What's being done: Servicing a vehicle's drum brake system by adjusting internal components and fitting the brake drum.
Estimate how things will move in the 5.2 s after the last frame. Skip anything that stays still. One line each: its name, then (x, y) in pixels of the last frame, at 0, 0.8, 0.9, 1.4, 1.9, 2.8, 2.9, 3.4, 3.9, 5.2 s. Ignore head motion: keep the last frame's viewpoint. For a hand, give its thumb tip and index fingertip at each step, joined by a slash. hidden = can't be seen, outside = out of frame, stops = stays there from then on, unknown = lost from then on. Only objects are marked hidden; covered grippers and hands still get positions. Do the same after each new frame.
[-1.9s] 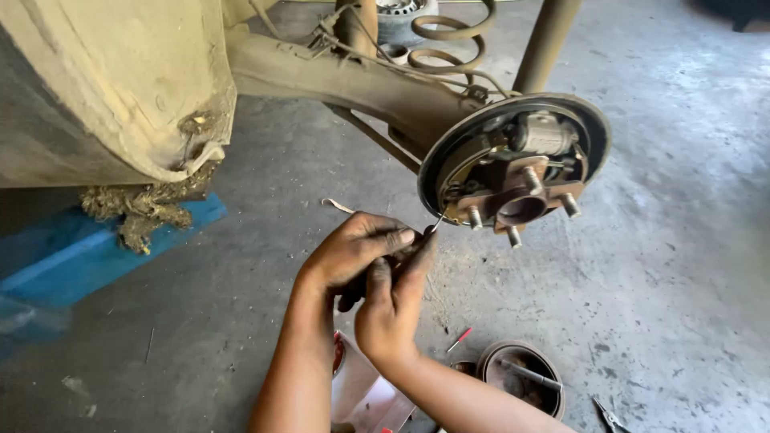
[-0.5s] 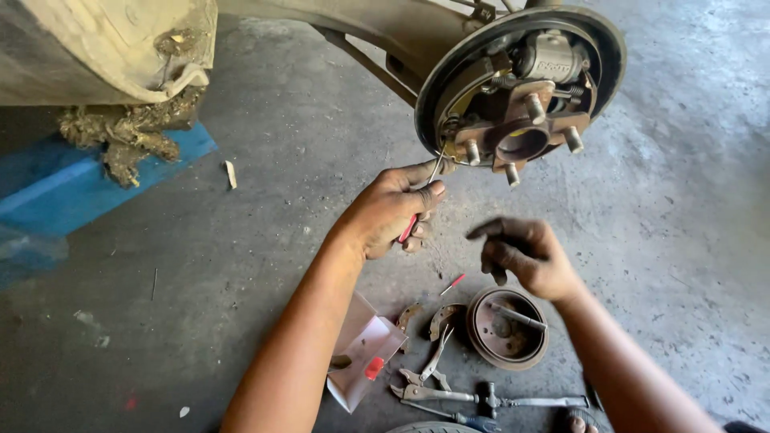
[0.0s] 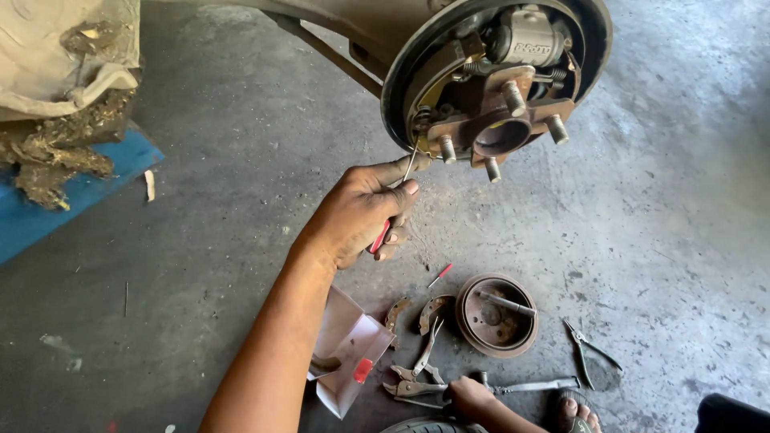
thin red-handled pick tool: (391, 214) (392, 211) (390, 217) (412, 170) (413, 171) (412, 167) (413, 166) (445, 198) (362, 181) (419, 158)
blue-handled screwdriver: (436, 408) (459, 360) (463, 350) (505, 263) (486, 240) (481, 243) (479, 239) (475, 242) (487, 251) (458, 366)
left hand: (416, 188)/(432, 155) (416, 188)/(429, 162) (416, 189)/(426, 159) (419, 184)/(429, 154) (416, 182)/(432, 154) (415, 174)/(423, 149) (417, 175)/(424, 151) (450, 219)/(465, 191) (373, 190)/(384, 176) (434, 147)/(433, 161)
right hand: (446, 411)/(446, 406) (461, 346)/(462, 328) (478, 330)/(479, 308) (525, 295)/(500, 260) (506, 277)/(488, 227) (487, 288)/(479, 238) (488, 277)/(479, 236) (476, 291)/(467, 240) (496, 300)/(489, 251) (505, 144)/(522, 126)

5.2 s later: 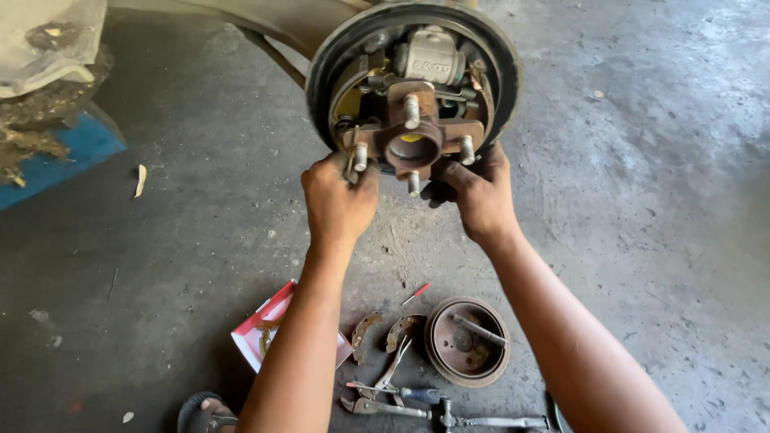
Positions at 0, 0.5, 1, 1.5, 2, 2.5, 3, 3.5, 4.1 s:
thin red-handled pick tool: (350, 171) (342, 159) (347, 173) (355, 179) (345, 187) (333, 196) (396, 242) (448, 280) (484, 225)
left hand: (366, 161)/(365, 175) (373, 163)/(371, 168) (372, 168)/(381, 186) (375, 178)/(379, 182) (370, 172)/(373, 182) (359, 190)/(366, 196) (395, 224)/(410, 248) (396, 189)/(398, 178) (392, 166)/(378, 163)
right hand: (436, 165)/(453, 148) (436, 166)/(446, 150) (414, 159)/(428, 159) (418, 169)/(418, 166) (501, 167)/(506, 148) (473, 244)/(470, 244) (421, 263)/(405, 263) (454, 250)/(439, 249) (488, 206)/(480, 188)

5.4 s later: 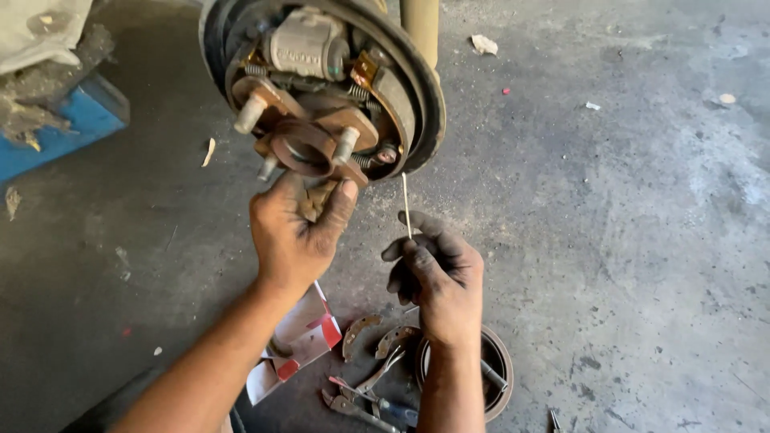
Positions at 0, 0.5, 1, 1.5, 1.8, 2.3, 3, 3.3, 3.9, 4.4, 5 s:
thin red-handled pick tool: (410, 238) (460, 257) (352, 230) (339, 201) (337, 203) (335, 196) (347, 221) (351, 218) (346, 217) (347, 217) hidden
four-stud wheel hub: (302, 150) (349, 146) (303, 151) (277, 155) (264, 153) (248, 152) (298, 154) (306, 154) (300, 159) stops
left hand: (340, 185)/(335, 191) (360, 215)/(356, 194) (239, 195)/(225, 171) (254, 211)/(232, 184) (242, 218)/(220, 184) (248, 215)/(227, 181) (309, 183)/(327, 175) (342, 190)/(343, 195) (356, 188)/(350, 211) (349, 191)/(348, 198) (357, 196)/(346, 194)
right hand: (409, 244)/(405, 219) (436, 238)/(438, 232) (328, 195)/(343, 195) (325, 160)/(334, 163) (327, 169)/(329, 183) (327, 182)/(321, 189) (343, 243)/(341, 223) (346, 230)/(340, 218) (340, 213)/(331, 207) (342, 211)/(328, 212) (352, 206)/(348, 218)

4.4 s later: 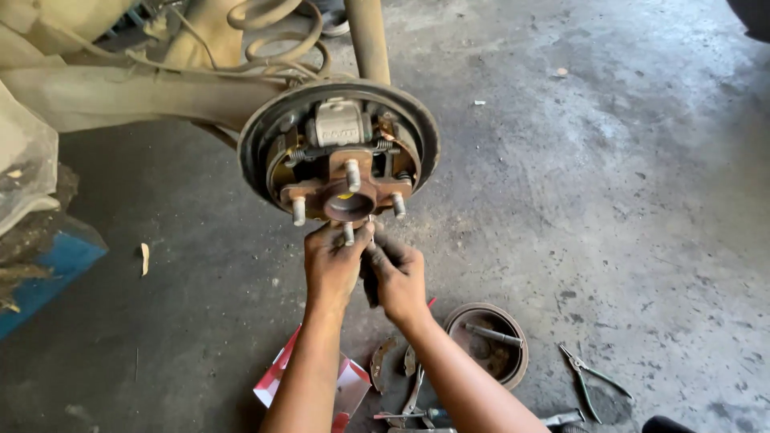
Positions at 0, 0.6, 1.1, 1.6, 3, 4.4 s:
left hand: (369, 223)/(369, 229) (376, 224)/(367, 226) (386, 216)/(369, 222) (382, 217)/(376, 219) (373, 219)/(373, 223) (335, 229)/(335, 227)
right hand: (367, 241)/(356, 247) (368, 236)/(369, 247) (377, 241)/(370, 248) (377, 238)/(379, 249) (371, 243)/(365, 252) (345, 241)/(345, 237)

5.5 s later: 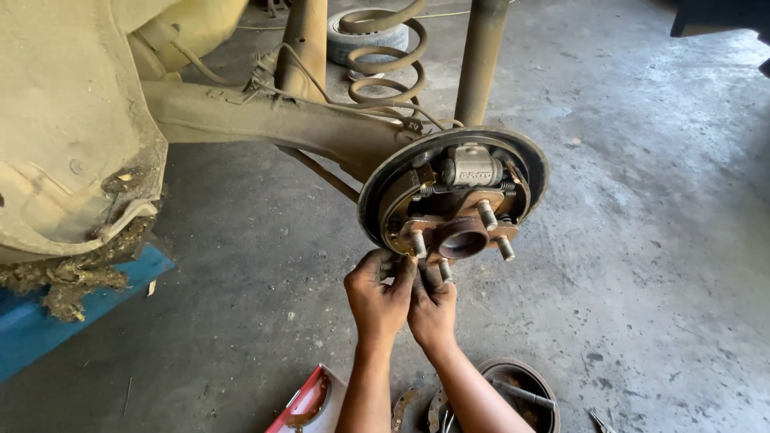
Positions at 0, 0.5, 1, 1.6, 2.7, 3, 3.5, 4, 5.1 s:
thin red-handled pick tool: hidden hidden hidden hidden (646, 218) (619, 233) (587, 227) (662, 211) (597, 335)
left hand: (411, 258)/(402, 258) (410, 252)/(401, 259) (411, 249)/(401, 255) (403, 250)/(396, 242) (394, 228)/(380, 219) (423, 192)/(394, 141) (432, 200)/(403, 148) (400, 183)/(380, 145) (349, 278)/(348, 230)
right hand: (410, 260)/(401, 261) (409, 269)/(404, 277) (409, 269)/(408, 283) (406, 267)/(399, 268) (514, 201)/(527, 195) (516, 196)/(529, 190) (515, 197)/(530, 191) (510, 201)/(524, 190) (548, 247)/(528, 216)

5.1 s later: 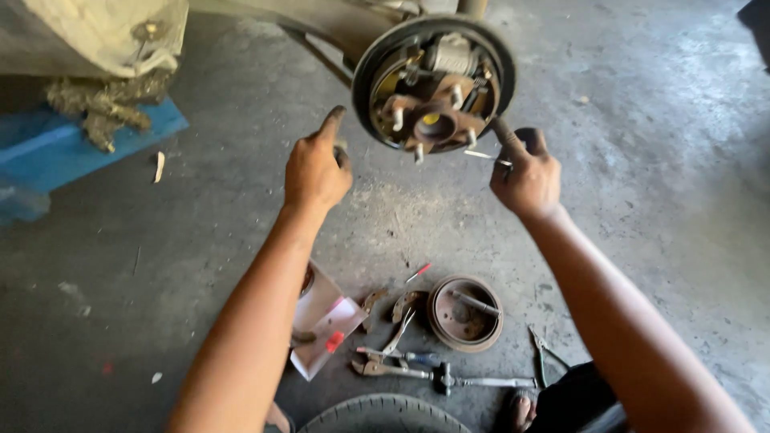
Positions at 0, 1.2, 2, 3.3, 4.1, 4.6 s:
thin red-handled pick tool: (493, 159) (506, 139) (451, 101) (403, 369) stops
short metal tube: (475, 302) (475, 302) (475, 302) (467, 311) (499, 338) (499, 338)
left hand: (337, 154)/(341, 111) (313, 368)/(330, 328) (307, 367)/(322, 326) (344, 350)/(360, 320) (337, 346)/(347, 321) (331, 343)/(345, 314)
right hand: (508, 153)/(494, 119) (529, 131)/(518, 101) (454, 102)/(446, 46) (461, 331)/(469, 324) (446, 331)/(448, 329) (479, 300)/(487, 289)

